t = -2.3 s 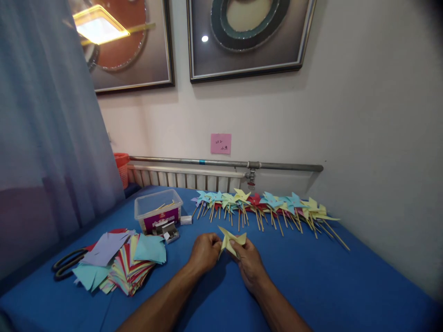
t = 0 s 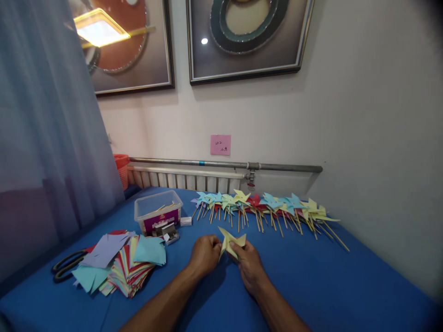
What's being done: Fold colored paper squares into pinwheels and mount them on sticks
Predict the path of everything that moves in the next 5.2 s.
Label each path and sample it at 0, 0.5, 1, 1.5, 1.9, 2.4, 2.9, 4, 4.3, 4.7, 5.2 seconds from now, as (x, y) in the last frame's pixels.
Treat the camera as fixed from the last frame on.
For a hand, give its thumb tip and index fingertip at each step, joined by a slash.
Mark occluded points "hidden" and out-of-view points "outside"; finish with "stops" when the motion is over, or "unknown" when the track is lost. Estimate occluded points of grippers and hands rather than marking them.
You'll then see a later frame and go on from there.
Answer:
yellow paper pinwheel on a stick: (230, 243) (230, 243) (230, 243) (230, 243) (231, 243) (232, 242) (232, 242) (246, 235) (247, 235) (245, 236) (236, 224)
left hand: (218, 244)/(222, 249) (219, 243)/(222, 249) (218, 244)/(222, 249) (219, 245)/(223, 251) (220, 245)/(223, 251) (221, 246)/(224, 251) (221, 246)/(224, 252) (218, 249)/(220, 252) (220, 254)/(222, 256) (219, 258)/(222, 260) (217, 249)/(219, 251)
right hand: (228, 241)/(232, 239) (227, 242)/(232, 239) (228, 241)/(232, 238) (229, 242)/(231, 237) (229, 241)/(232, 237) (230, 239)/(231, 236) (231, 239)/(232, 235) (245, 235)/(250, 234) (246, 234)/(251, 235) (245, 235)/(250, 234) (244, 230)/(245, 232)

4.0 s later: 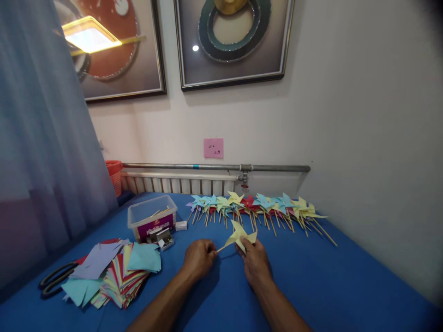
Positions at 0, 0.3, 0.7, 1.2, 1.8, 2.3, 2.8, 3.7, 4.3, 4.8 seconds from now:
yellow paper pinwheel on a stick: (239, 236) (241, 236) (239, 237) (230, 225) (225, 221) (231, 224) stops
right hand: (239, 236)/(244, 235) (240, 235)/(245, 235) (238, 236)/(243, 235) (238, 231)/(239, 234) (222, 243)/(219, 239) (248, 228)/(248, 226) (229, 237)/(230, 240) unknown

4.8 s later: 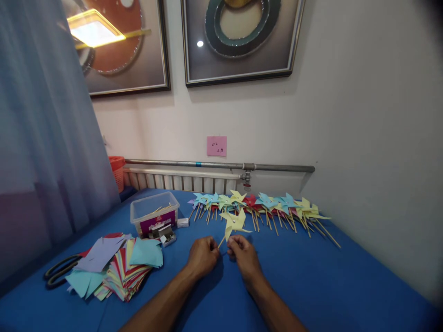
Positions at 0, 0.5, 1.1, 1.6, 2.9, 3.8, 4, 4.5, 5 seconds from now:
yellow paper pinwheel on a stick: (235, 223) (231, 222) (229, 220) (234, 224) (233, 216) (234, 216) (235, 216) (245, 221) (239, 218)
left hand: (214, 250)/(216, 252) (212, 249)/(214, 250) (212, 247)/(214, 249) (213, 250)/(216, 251) (223, 251)/(221, 249) (222, 251)/(222, 250) (222, 250)/(222, 250) (220, 248)/(222, 252) (218, 246)/(220, 252)
right hand: (229, 236)/(230, 240) (240, 230)/(241, 231) (237, 231)/(237, 230) (244, 228)/(246, 235) (224, 244)/(224, 250) stops

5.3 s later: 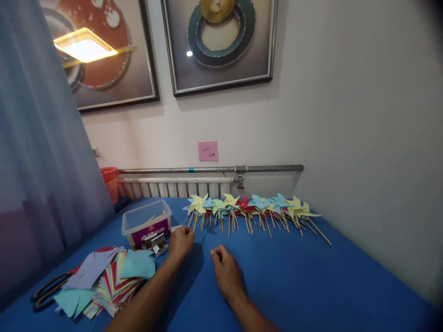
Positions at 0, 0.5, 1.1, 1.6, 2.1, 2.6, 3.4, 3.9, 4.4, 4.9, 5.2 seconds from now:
light blue paper square: (138, 264) (138, 264) (138, 264) (138, 264) (138, 264) (138, 264) (140, 265) (138, 264) (171, 247) (219, 250) (223, 253)
right hand: (213, 249)/(213, 258) (212, 250)/(212, 260) (211, 251)/(211, 260) (212, 250)/(211, 259) (210, 250)/(211, 260) (209, 251)/(211, 259) (209, 250)/(210, 259) (209, 251)/(210, 260) (212, 246)/(211, 255) (225, 242)/(218, 243) (223, 247)/(222, 245)

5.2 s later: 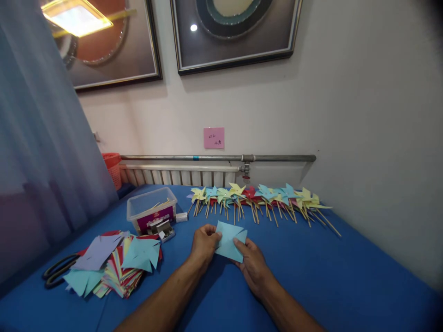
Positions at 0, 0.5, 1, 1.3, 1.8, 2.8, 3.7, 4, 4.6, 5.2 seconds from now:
left hand: (226, 232)/(219, 232) (222, 234)/(221, 235) (220, 239)/(230, 240) (221, 240)/(231, 241) (229, 240)/(224, 242) (226, 242)/(219, 243) (225, 245)/(221, 245) (227, 245)/(221, 245) stops

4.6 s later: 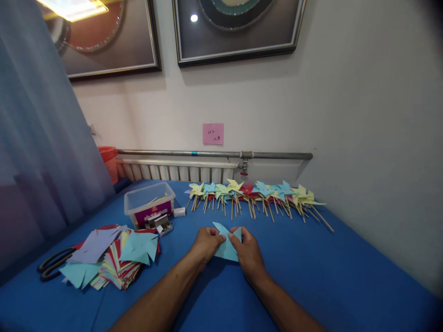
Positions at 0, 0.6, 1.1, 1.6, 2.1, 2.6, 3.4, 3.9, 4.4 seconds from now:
light blue paper square: (227, 243) (227, 242) (218, 231) (225, 236) (225, 236) (226, 238) (227, 240) (221, 233) (217, 228)
left hand: (226, 237)/(219, 239) (226, 237)/(219, 239) (217, 226)/(210, 228) (221, 233)/(219, 236) (223, 233)/(219, 236) (225, 234)/(219, 236) (230, 234)/(221, 238) (221, 230)/(214, 232) (216, 227)/(210, 229)
right hand: (228, 232)/(230, 232) (227, 232)/(230, 231) (226, 232)/(224, 230) (224, 233)/(225, 231) (226, 231)/(226, 228) (224, 232)/(228, 229) (225, 232)/(229, 229) (225, 232)/(226, 224) (220, 242)/(218, 238)

